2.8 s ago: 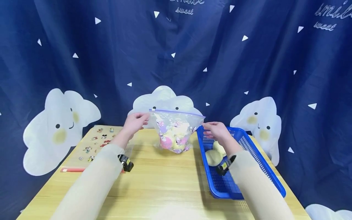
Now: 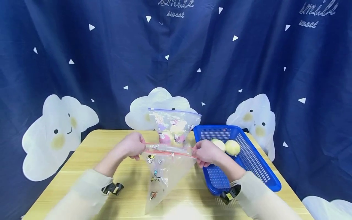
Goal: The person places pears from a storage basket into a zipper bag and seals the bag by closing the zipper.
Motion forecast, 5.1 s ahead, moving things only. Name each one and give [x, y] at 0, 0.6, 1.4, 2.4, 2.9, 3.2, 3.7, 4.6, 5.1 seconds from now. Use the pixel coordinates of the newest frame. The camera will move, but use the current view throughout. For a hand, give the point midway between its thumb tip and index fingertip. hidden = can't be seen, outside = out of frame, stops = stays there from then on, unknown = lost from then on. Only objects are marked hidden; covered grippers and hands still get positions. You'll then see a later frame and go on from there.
Mickey bag with red zipper: [167, 174] [170, 171] [171, 172] [170, 170] [173, 171] [174, 173] [167, 171] [161, 170] [160, 170]
pale yellow pear: [233, 147] [233, 147] [233, 147] [229, 134] [206, 120] [190, 132] [180, 159] [158, 177] [158, 177]
left hand: [143, 149] [156, 145] [154, 144] [156, 143] [159, 143] [160, 143] [162, 139] [158, 139] [158, 139]
right hand: [192, 154] [191, 152] [226, 139] [229, 132] [206, 119] [188, 132] [180, 149] [218, 134] [219, 142]

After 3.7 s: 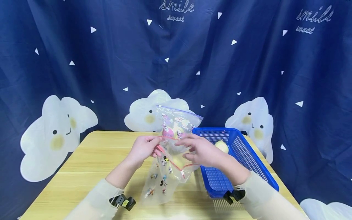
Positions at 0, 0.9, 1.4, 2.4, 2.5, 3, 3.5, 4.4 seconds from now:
pale yellow pear: [179, 160] [158, 178] [157, 178] stops
pale yellow pear: [221, 147] [221, 147] [219, 149] [220, 143] [221, 142] [218, 129] [196, 136] [172, 159]
left hand: [162, 140] [157, 140] [157, 141] stops
right hand: [179, 150] [217, 136] [218, 144] [221, 140] [221, 139] [219, 126] [200, 134] [173, 160]

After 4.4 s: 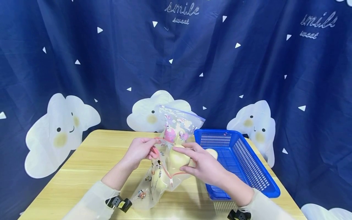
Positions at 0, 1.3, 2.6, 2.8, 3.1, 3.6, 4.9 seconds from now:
Mickey bag with red zipper: [162, 174] [161, 168] stops
pale yellow pear: [159, 180] [153, 172] stops
pale yellow pear: [179, 157] [170, 173] stops
pale yellow pear: [211, 155] [211, 155] [209, 156] [211, 156] [214, 146] [209, 132] [168, 160]
left hand: [159, 143] [159, 134] [160, 135] [160, 135] [160, 135] [160, 136] [157, 134]
right hand: [176, 160] [207, 130] [206, 155] [208, 156] [211, 146] [208, 136] [176, 146]

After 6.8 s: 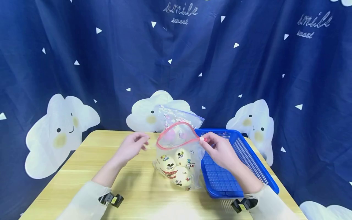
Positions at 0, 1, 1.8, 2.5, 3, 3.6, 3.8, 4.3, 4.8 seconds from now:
Mickey bag with red zipper: [178, 160] [175, 151] [175, 155] [173, 162] stops
pale yellow pear: [167, 166] [165, 164] [163, 168] [161, 174] [161, 175] [162, 175] [162, 174] [161, 175] [159, 175]
pale yellow pear: [182, 178] [183, 169] [182, 172] [180, 176] stops
pale yellow pear: [183, 158] [177, 152] [176, 156] [174, 160] [174, 162] [175, 163] [175, 161] [174, 162] [172, 161]
left hand: [150, 140] [142, 127] [142, 133] [141, 137] [193, 141] [196, 145] [185, 145] [152, 143] [141, 145]
right hand: [199, 143] [210, 135] [207, 138] [206, 143] [203, 145] [203, 146] [205, 146] [206, 146] [200, 145]

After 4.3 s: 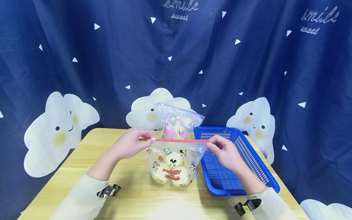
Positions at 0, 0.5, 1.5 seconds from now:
Mickey bag with red zipper: [172, 163] [170, 162] [174, 149]
pale yellow pear: [161, 174] [158, 174] [163, 163]
pale yellow pear: [180, 177] [178, 176] [181, 165]
pale yellow pear: [174, 161] [172, 160] [174, 152]
left hand: [151, 142] [141, 144] [147, 133]
right hand: [206, 145] [201, 144] [199, 136]

